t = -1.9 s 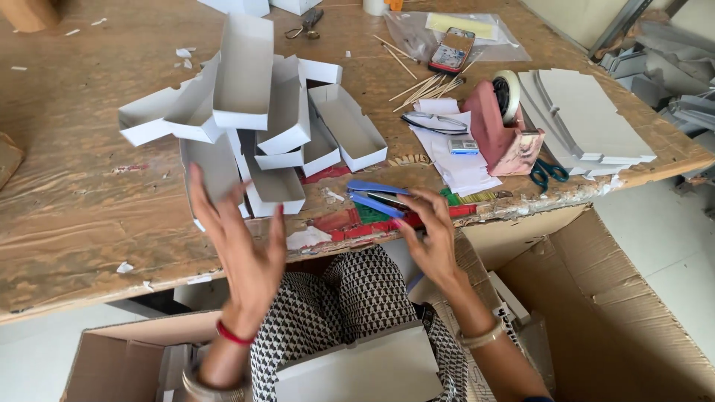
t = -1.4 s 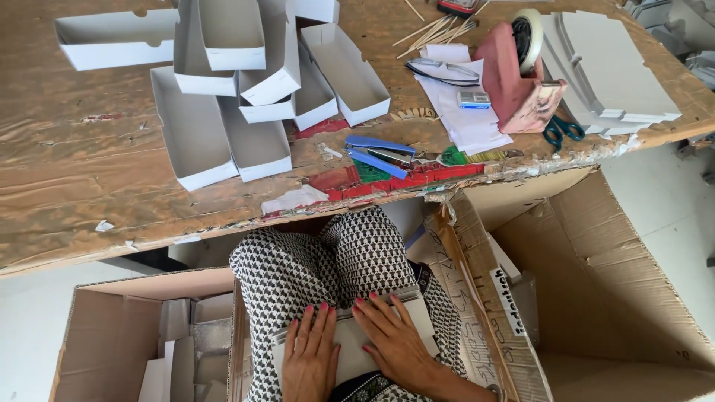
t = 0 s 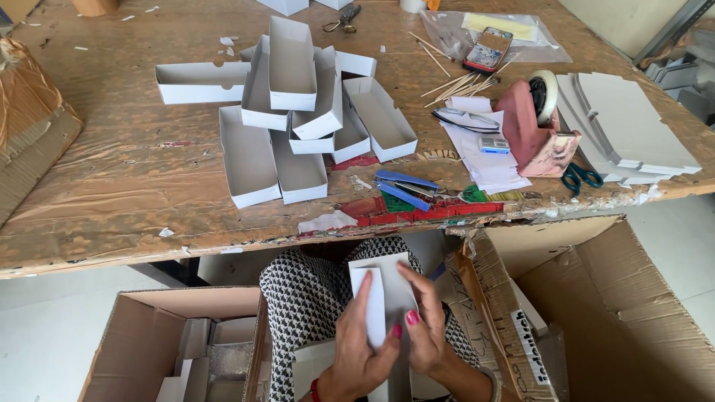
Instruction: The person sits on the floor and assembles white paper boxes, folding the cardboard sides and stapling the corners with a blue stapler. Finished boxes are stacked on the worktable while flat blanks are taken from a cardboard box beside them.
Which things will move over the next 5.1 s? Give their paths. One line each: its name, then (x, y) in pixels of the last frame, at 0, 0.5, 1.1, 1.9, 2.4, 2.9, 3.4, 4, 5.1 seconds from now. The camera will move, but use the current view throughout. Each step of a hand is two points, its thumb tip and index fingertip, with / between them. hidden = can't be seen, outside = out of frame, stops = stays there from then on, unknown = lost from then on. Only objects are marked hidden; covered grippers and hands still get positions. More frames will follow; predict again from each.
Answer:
blue stapler: (406, 189) (406, 189) (396, 182) (438, 354) (469, 345) (389, 184) (392, 183) (392, 183) (451, 197)
white paper box: (385, 313) (398, 349) (389, 351) (378, 372) (392, 358) (347, 322) (360, 268) (397, 347) (382, 361)
left hand: (386, 324)/(360, 269) (390, 339)/(385, 330) (362, 323)/(388, 312) (374, 336)/(408, 305) (377, 338)/(407, 289) (305, 324)/(302, 277) (369, 311)/(340, 264) (375, 348)/(381, 344) (353, 335)/(380, 323)
right hand: (411, 313)/(398, 273) (442, 297)/(429, 306) (396, 199)/(408, 168) (384, 367)/(404, 325) (415, 343)/(439, 312) (401, 214)/(396, 167) (380, 303)/(390, 248) (438, 313)/(418, 330) (446, 214)/(431, 188)

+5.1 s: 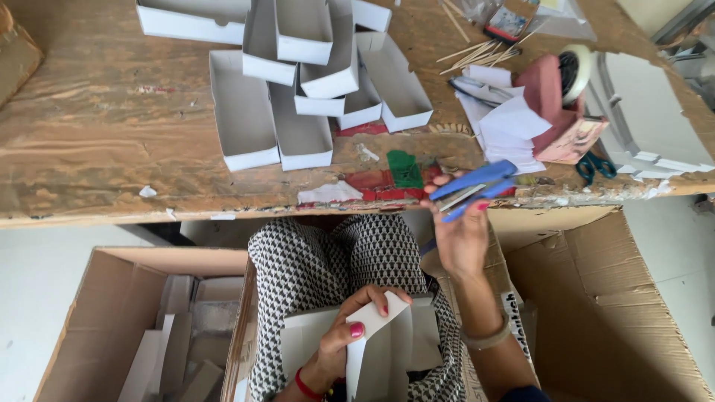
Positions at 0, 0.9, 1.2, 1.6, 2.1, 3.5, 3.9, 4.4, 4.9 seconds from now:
blue stapler: (473, 188) (470, 341) (461, 320) (428, 162) stops
white paper box: (380, 348) (392, 366) (390, 356) (398, 80) (425, 61) stops
white paper box: hidden hidden hidden (373, 350) (365, 340) (384, 334) (434, 301) (387, 283) (412, 316)
left hand: (358, 326)/(385, 314) (375, 329)/(408, 278) (382, 335)/(405, 302) (367, 179)/(327, 128) (351, 329)/(351, 303) (368, 327)/(370, 320) (353, 298)/(367, 276) (391, 289)/(358, 241) (378, 319)/(384, 305)
right hand: (468, 206)/(452, 175) (409, 344)/(441, 310) (416, 324)/(434, 292) (434, 185)/(441, 150) (382, 328)/(377, 303) (405, 301)/(398, 317) (437, 313)/(402, 282) (409, 317)/(409, 262) (445, 311)/(421, 309)

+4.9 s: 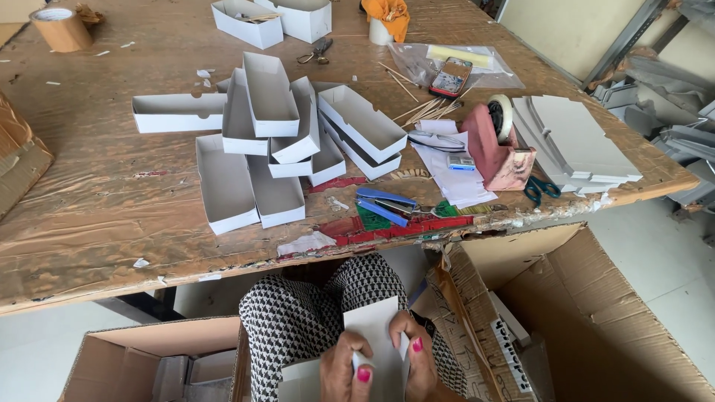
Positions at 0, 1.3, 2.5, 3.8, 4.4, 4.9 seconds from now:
blue stapler: (385, 205) (448, 218) (413, 305) (358, 200) (358, 200) (422, 224)
white paper box: (378, 346) (356, 356) (347, 366) (373, 369) (355, 357) (351, 365)
left hand: (359, 361)/(365, 347) (349, 349)/(371, 329) (345, 352)/(372, 332) (357, 386)/(365, 368) (335, 369)/(360, 362) (338, 355)/(363, 341)
right hand: (416, 339)/(395, 342) (444, 230)/(426, 205) (396, 340)/(392, 292) (416, 342)/(398, 357) (378, 317)/(384, 308) (434, 235)/(410, 220)

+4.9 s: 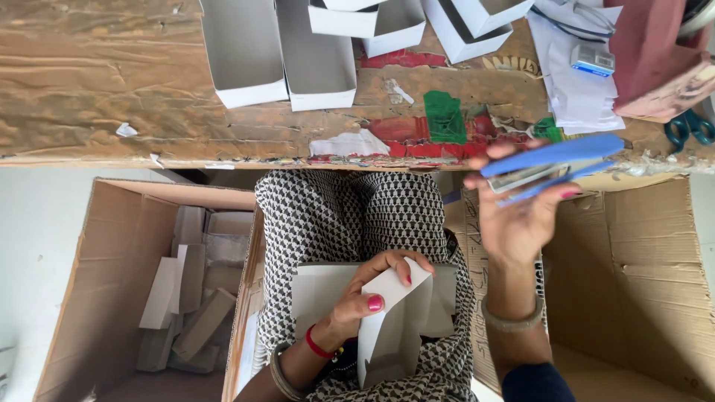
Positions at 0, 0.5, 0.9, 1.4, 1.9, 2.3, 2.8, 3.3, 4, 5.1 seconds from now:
blue stapler: (550, 168) (471, 374) (503, 342) (515, 194) (468, 100) (468, 100) (468, 100) (468, 100) (468, 100) (474, 107)
white paper box: (393, 324) (393, 344) (396, 339) (405, 352) outside stops
white paper box: hidden hidden hidden hidden (382, 312) (374, 302) (384, 308) (429, 214) (414, 289) (432, 309)
left hand: (377, 301)/(406, 284) (405, 333)/(437, 302) (392, 328)/(431, 260) (395, 371)/(424, 313) (399, 240)/(405, 227) (362, 297)/(365, 268) (367, 288)/(373, 279) (411, 288)/(393, 244) (380, 293)/(382, 276) (396, 284)/(418, 267)
right hand: (551, 183)/(517, 147) (405, 363)/(443, 336) (433, 337)/(478, 309) (480, 221)/(489, 178) (437, 231)/(436, 215) (389, 303)/(386, 273) (398, 277)/(398, 284) (407, 247)/(424, 206) (467, 298)/(433, 292) (478, 134)/(495, 102)

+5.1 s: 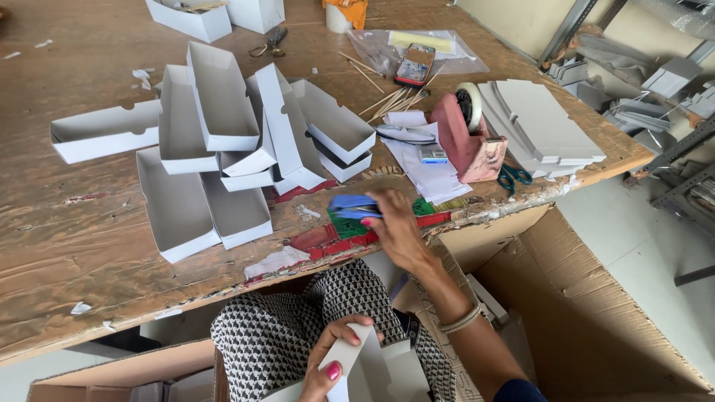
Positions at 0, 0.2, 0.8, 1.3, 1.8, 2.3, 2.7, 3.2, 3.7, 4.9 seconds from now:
blue stapler: (357, 208) (412, 251) (395, 371) (436, 372) (399, 325) (353, 260) (324, 220) (324, 220) (324, 220) (400, 356)
white paper box: (363, 369) (353, 380) outside (356, 397) (359, 394) (291, 305) (381, 307) (355, 354) (362, 379) outside
left hand: (335, 361)/(355, 342) (333, 359)/(353, 336) (334, 372)/(368, 330) (332, 386)/(359, 322) (336, 386)/(359, 349) (270, 383)/(201, 362) (373, 362)/(358, 318) (331, 365)/(342, 345) (352, 377)/(343, 370) (337, 376)/(359, 349)
right hand: (366, 224)/(368, 201) (420, 264)/(402, 234) outside/(358, 354) (387, 392)/(411, 347) (379, 351)/(375, 305) (352, 266)/(369, 207) (395, 259)/(392, 238) (391, 330)/(364, 346) (389, 321)/(377, 336) (385, 381)/(387, 323)

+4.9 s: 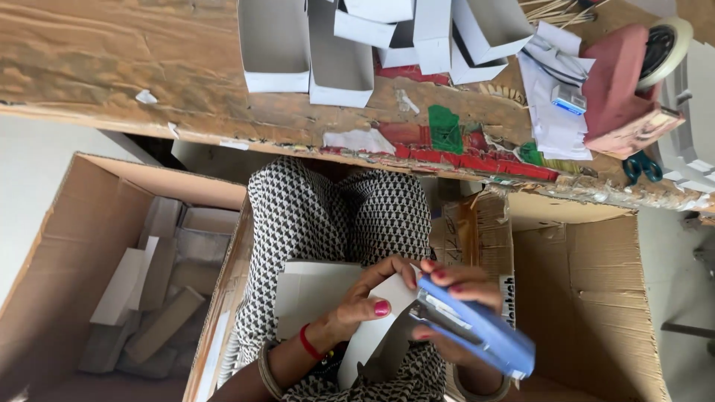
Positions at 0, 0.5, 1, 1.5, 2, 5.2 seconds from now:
blue stapler: (475, 327) (450, 329) (475, 305) (466, 121) (465, 130) hidden
white paper box: (380, 329) (381, 332) (385, 322) (348, 45) outside hidden
left hand: (384, 306)/(408, 287) (383, 301)/(419, 268) (381, 300)/(405, 273) (334, 135)/(236, 66) (377, 276)/(382, 261) unknown
right hand: (428, 331)/(457, 280) (392, 335)/(418, 296) (420, 300)/(445, 273) (474, 148)/(483, 117) (441, 235)/(438, 221) unknown

